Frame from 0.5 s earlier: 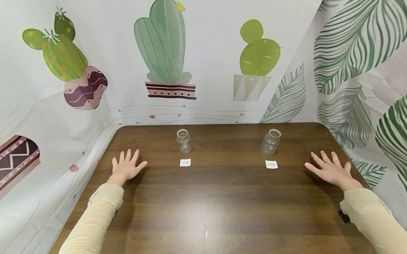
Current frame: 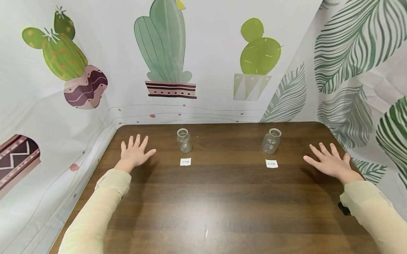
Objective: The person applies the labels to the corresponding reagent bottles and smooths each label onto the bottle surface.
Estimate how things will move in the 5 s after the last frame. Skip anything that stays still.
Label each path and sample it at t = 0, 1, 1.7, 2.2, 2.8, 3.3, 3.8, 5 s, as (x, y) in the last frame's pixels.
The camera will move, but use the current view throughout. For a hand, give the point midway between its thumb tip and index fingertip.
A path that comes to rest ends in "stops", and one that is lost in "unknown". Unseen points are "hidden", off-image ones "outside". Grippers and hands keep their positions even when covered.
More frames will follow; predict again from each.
left hand: (151, 142) (231, 140) (260, 160) (266, 162) (269, 163) (268, 164) (268, 164) (271, 164)
right hand: (310, 151) (291, 140) (280, 160) (277, 163) stops

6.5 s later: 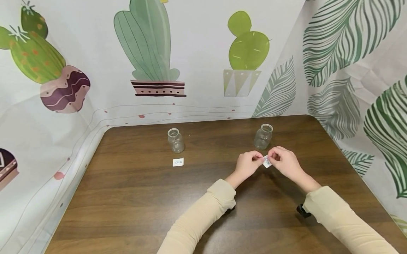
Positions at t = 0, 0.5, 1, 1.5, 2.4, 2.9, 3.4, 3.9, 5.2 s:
white adhesive label with writing: (267, 162) (267, 161) (268, 161) (272, 159) (277, 159) (273, 161) (270, 160) (268, 153) (265, 147)
left hand: (265, 159) (264, 158) (265, 162) (260, 160) (258, 158) (271, 153) (269, 157) (264, 152) (260, 146)
right hand: (271, 158) (272, 158) (271, 160) (278, 157) (283, 157) (277, 158) (273, 156) (275, 152) (271, 148)

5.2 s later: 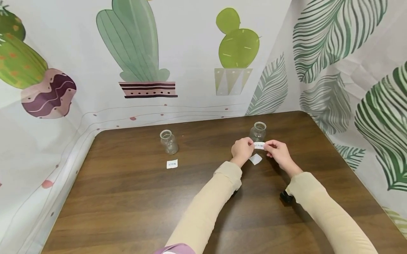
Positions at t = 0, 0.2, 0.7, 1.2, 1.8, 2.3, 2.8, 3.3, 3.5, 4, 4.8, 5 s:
left hand: (254, 144) (254, 144) (255, 143) (255, 142) (256, 141) (255, 141) (254, 134) (257, 132) (257, 133) (257, 134) stops
right hand: (265, 146) (265, 145) (265, 144) (265, 143) (263, 142) (263, 143) (264, 144) (267, 142) (269, 139) (264, 135) (262, 140) (262, 140)

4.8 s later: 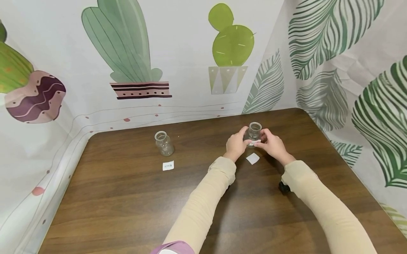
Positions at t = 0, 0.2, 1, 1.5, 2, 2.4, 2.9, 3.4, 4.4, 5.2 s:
left hand: (251, 134) (251, 135) (251, 135) (252, 137) (250, 136) (248, 136) (251, 137) (251, 135) (250, 138) (242, 136)

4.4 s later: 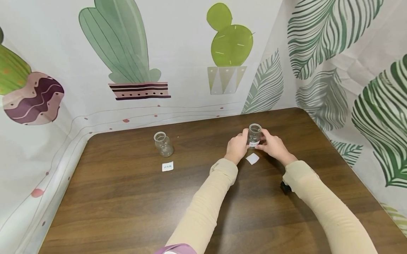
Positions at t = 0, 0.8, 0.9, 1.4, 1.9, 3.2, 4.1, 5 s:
left hand: (249, 138) (241, 136) (238, 134) (212, 125) (172, 155) (164, 168) (164, 168) (172, 166)
right hand: (259, 138) (265, 135) (267, 133) (247, 113) (193, 145) (171, 167) stops

